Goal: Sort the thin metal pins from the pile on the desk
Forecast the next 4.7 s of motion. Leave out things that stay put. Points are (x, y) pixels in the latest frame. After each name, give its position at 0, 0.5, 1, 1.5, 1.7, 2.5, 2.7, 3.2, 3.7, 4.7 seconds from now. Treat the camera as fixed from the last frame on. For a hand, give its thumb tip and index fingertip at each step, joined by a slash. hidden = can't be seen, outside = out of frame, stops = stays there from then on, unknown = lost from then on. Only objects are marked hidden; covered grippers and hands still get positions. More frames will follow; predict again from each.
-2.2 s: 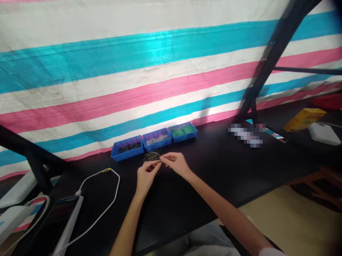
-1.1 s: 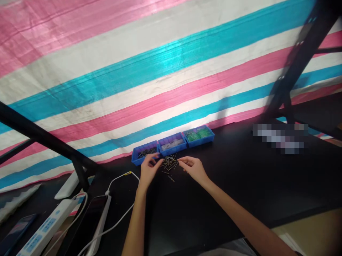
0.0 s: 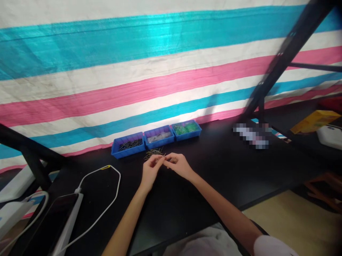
thin metal pin: (164, 160) (164, 163) (140, 153) hidden hidden hidden hidden hidden hidden hidden
thin metal pin: hidden hidden (152, 167) (152, 167) (153, 166) (164, 160) (163, 158) (162, 159) (125, 151) hidden
left hand: (163, 159)/(164, 158) (170, 166)/(168, 167) (142, 152)/(141, 148) (141, 155)/(141, 146) (155, 169)/(154, 164) (165, 160)/(164, 161) (163, 159)/(162, 160) (163, 161)/(162, 161) (127, 151)/(126, 148) (154, 162)/(154, 158)

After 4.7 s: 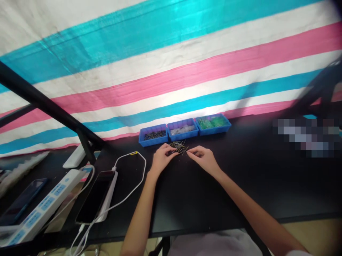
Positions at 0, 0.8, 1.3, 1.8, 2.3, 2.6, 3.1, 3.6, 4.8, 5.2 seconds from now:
thin metal pin: (178, 151) (187, 151) (188, 152) (187, 153) (186, 152) (159, 141) hidden hidden hidden hidden
left hand: (177, 153)/(177, 149) (185, 153)/(184, 152) (190, 154)/(189, 153) (188, 152)/(187, 152) (185, 155)/(185, 154) (161, 141)/(161, 138) (158, 140)/(154, 132) (165, 144)/(157, 132) (178, 156)/(175, 156) (182, 153)/(181, 153)
right hand: (189, 153)/(188, 153) (190, 151)/(189, 145) (190, 151)/(188, 151) (186, 157)/(186, 158) (190, 152)/(189, 152) (190, 150)/(189, 150) (189, 152)/(188, 152) (188, 154)/(187, 153) (189, 155)/(186, 154) (187, 155)/(185, 150)

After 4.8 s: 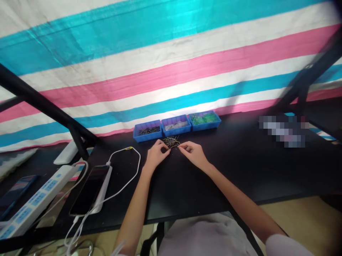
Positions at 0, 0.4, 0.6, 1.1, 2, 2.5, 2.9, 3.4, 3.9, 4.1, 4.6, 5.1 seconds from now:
thin metal pin: (170, 149) (176, 146) (178, 145) (179, 146) (180, 142) (182, 146) (166, 136) hidden hidden hidden hidden hidden
left hand: (171, 150)/(169, 150) (175, 147)/(174, 147) (178, 147)/(177, 147) (180, 145)/(180, 145) (179, 144)/(179, 144) (183, 149)/(183, 148) (166, 139)/(165, 135) (155, 135)/(151, 129) (172, 146)/(175, 142) (175, 148)/(178, 145) (175, 147)/(179, 144) (182, 152)/(188, 150)
right hand: (181, 148)/(179, 147) (179, 149)/(178, 144) (179, 149)/(178, 147) (178, 150)/(175, 151) (183, 142)/(182, 143) (183, 142)/(181, 143) (184, 141)/(182, 144) (182, 144)/(179, 147) (181, 149)/(178, 146) (181, 149)/(177, 146) (180, 151)/(176, 146) (183, 150)/(178, 151)

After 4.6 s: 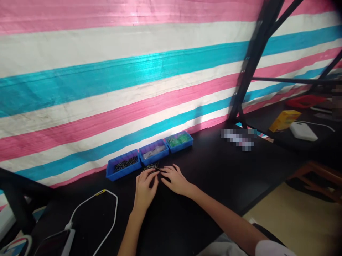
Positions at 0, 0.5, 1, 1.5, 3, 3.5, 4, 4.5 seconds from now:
thin metal pin: hidden hidden (153, 175) (161, 175) (161, 178) (163, 177) stops
left hand: (156, 177)/(159, 173) (163, 182)/(169, 177) (151, 177)/(154, 173) (158, 178)/(161, 174) (161, 181)/(164, 185) (163, 179)/(164, 181) stops
right hand: (163, 180)/(158, 176) (165, 178)/(160, 181) (164, 180)/(163, 178) (164, 177)/(163, 176) (164, 179)/(160, 174) (166, 177)/(166, 177) (167, 183)/(165, 183) (168, 176)/(166, 178)

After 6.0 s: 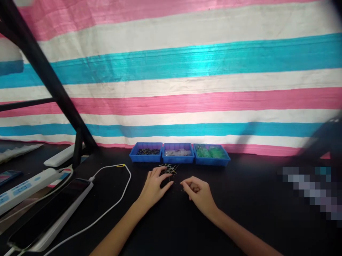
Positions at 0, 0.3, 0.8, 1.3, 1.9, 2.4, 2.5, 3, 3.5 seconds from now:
thin metal pin: (169, 179) (169, 179) (175, 177) (180, 184) (180, 186) (181, 185) (179, 182) (153, 156) hidden
left hand: (171, 182)/(173, 175) (168, 178)/(165, 174) (170, 180)/(168, 178) (177, 186)/(177, 186) (179, 185)/(179, 187) (181, 188)/(180, 189) (177, 183)/(177, 182) (154, 157)/(152, 153) (169, 179)/(171, 177)
right hand: (183, 183)/(182, 187) (183, 185)/(181, 186) (184, 186)/(181, 182) (182, 186)/(180, 186) (179, 191)/(178, 193) (183, 186)/(179, 187) (183, 184)/(180, 187) (183, 187)/(181, 190) (182, 189)/(181, 191)

